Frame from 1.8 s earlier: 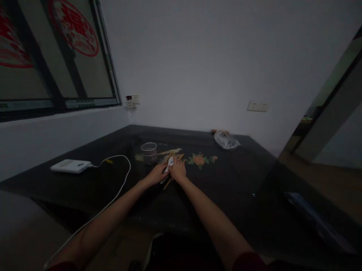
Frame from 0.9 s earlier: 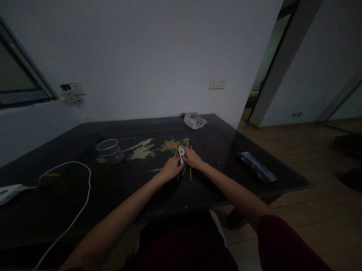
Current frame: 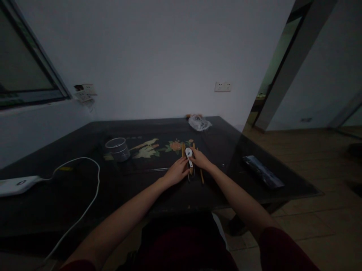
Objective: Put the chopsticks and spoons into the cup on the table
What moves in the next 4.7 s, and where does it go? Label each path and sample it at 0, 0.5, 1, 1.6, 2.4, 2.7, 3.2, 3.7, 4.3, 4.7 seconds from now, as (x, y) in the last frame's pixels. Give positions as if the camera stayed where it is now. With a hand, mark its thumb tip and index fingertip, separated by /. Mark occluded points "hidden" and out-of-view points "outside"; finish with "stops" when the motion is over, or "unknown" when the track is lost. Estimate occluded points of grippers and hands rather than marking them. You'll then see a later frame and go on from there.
clear plastic cup: (118, 149) (118, 149) (118, 149) (118, 149) (118, 149) (118, 150) (122, 148) (147, 147) (171, 149) (170, 151)
left hand: (189, 170)/(190, 160) (189, 170)/(191, 160) (189, 169)/(190, 161) (185, 153)/(189, 153) (97, 144)/(99, 141) (108, 147)/(111, 147) (115, 148)/(119, 147) (140, 150)/(143, 146) (165, 154)/(167, 146) (165, 155)/(166, 147)
right hand: (190, 157)/(189, 147) (190, 157)/(189, 147) (192, 155)/(192, 146) (194, 151)/(192, 146) (150, 156)/(146, 151) (126, 161)/(128, 149) (125, 160)/(127, 146) unknown

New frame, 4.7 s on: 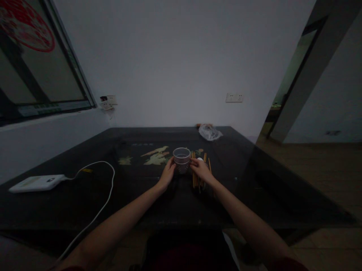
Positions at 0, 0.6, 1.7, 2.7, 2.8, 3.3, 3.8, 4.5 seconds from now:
wooden chopstick: (210, 169) (210, 169) (210, 169) (210, 169) (210, 169) (210, 169) (215, 177) (214, 179)
left hand: (176, 163)/(177, 156) (176, 164)/(178, 158) (170, 158)/(173, 155) (194, 190)/(200, 190) (195, 191)/(201, 191) (196, 191)/(201, 190) (194, 186)/(199, 186) (192, 185)/(195, 184)
right hand: (190, 166)/(186, 157) (193, 165)/(189, 160) (197, 159)/(193, 157) (202, 161)/(203, 159) (202, 162)/(203, 159) (204, 161)/(205, 159) (210, 165)/(213, 164) (211, 168)/(215, 164)

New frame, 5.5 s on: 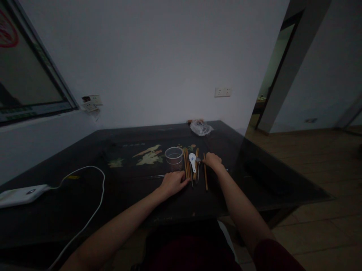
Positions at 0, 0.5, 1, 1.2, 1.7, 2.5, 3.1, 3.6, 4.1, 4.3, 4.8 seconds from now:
pair of wooden chopsticks: (187, 164) (187, 164) (187, 164) (187, 164) (185, 163) (184, 163) (195, 158) (191, 148) (182, 154) stops
left hand: (189, 179)/(183, 181) (190, 177)/(183, 180) (188, 176)/(183, 180) (189, 176)/(182, 179) (187, 176)/(182, 177) (185, 175)/(180, 177) (190, 177)/(185, 178) (187, 169)/(186, 169) (185, 164)/(183, 167) (184, 164)/(184, 167) (184, 165)/(184, 170)
right hand: (202, 161)/(206, 158) (202, 159)/(206, 158) (195, 156)/(196, 157) (187, 162)/(188, 162) (189, 162)/(188, 163) (188, 161)/(187, 163) (194, 147)/(194, 151) (189, 141)/(187, 142) (179, 151)/(181, 154) stops

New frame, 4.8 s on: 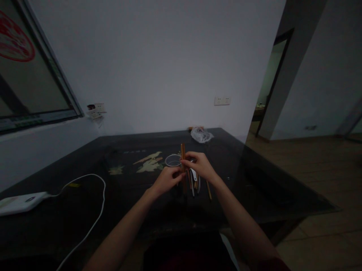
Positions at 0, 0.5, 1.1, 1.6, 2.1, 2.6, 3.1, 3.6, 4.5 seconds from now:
pair of wooden chopsticks: (183, 163) (185, 163) (185, 163) (185, 134) (173, 149) stops
left hand: (185, 173)/(185, 178) (166, 162)/(162, 155) (178, 174)/(171, 161) stops
right hand: (181, 160)/(181, 162) (182, 159)/(182, 160) (182, 157)/(183, 158) (183, 127)/(184, 129) (169, 145)/(171, 148) (170, 146)/(171, 149) (170, 146)/(172, 148) (169, 148)/(172, 149) (175, 146)/(177, 145)

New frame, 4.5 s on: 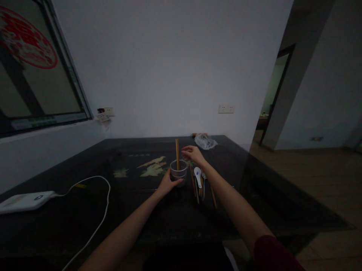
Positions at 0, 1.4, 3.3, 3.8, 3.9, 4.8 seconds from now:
wooden chopstick: (193, 181) (193, 181) (191, 178) (195, 170) (197, 169) (201, 167)
wooden chopstick: (213, 195) (213, 195) (217, 186) (215, 177) (214, 176) (211, 168)
left hand: (182, 180)/(177, 167) (168, 168)/(164, 159) (192, 188)/(189, 192) (195, 182)/(192, 188) (195, 181)/(192, 187) (199, 186)/(196, 190)
right hand: (181, 152)/(182, 151) (203, 165)/(203, 169) (210, 179)/(211, 177) (204, 167)/(206, 171) (202, 165)/(205, 169) (200, 167)/(201, 169)

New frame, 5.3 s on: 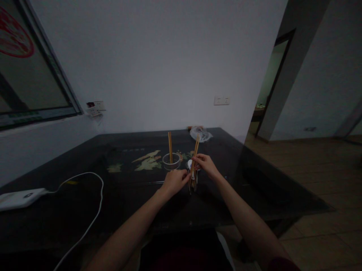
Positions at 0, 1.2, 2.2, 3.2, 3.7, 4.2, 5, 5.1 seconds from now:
wooden chopstick: (194, 157) (179, 160) (176, 162) (162, 141) (165, 145) (166, 148) stops
wooden chopstick: (196, 157) (181, 161) (179, 162) (163, 141) (167, 145) (167, 148) stops
left hand: (190, 175)/(187, 180) (180, 160)/(180, 160) (178, 159)/(177, 159) (164, 138)/(163, 138) (168, 143)/(166, 144) (167, 146)/(167, 147) stops
right hand: (192, 158)/(193, 161) (179, 169)/(181, 173) (181, 168)/(179, 167) (173, 173)/(176, 155) (169, 174)/(173, 155) (169, 175)/(173, 158) stops

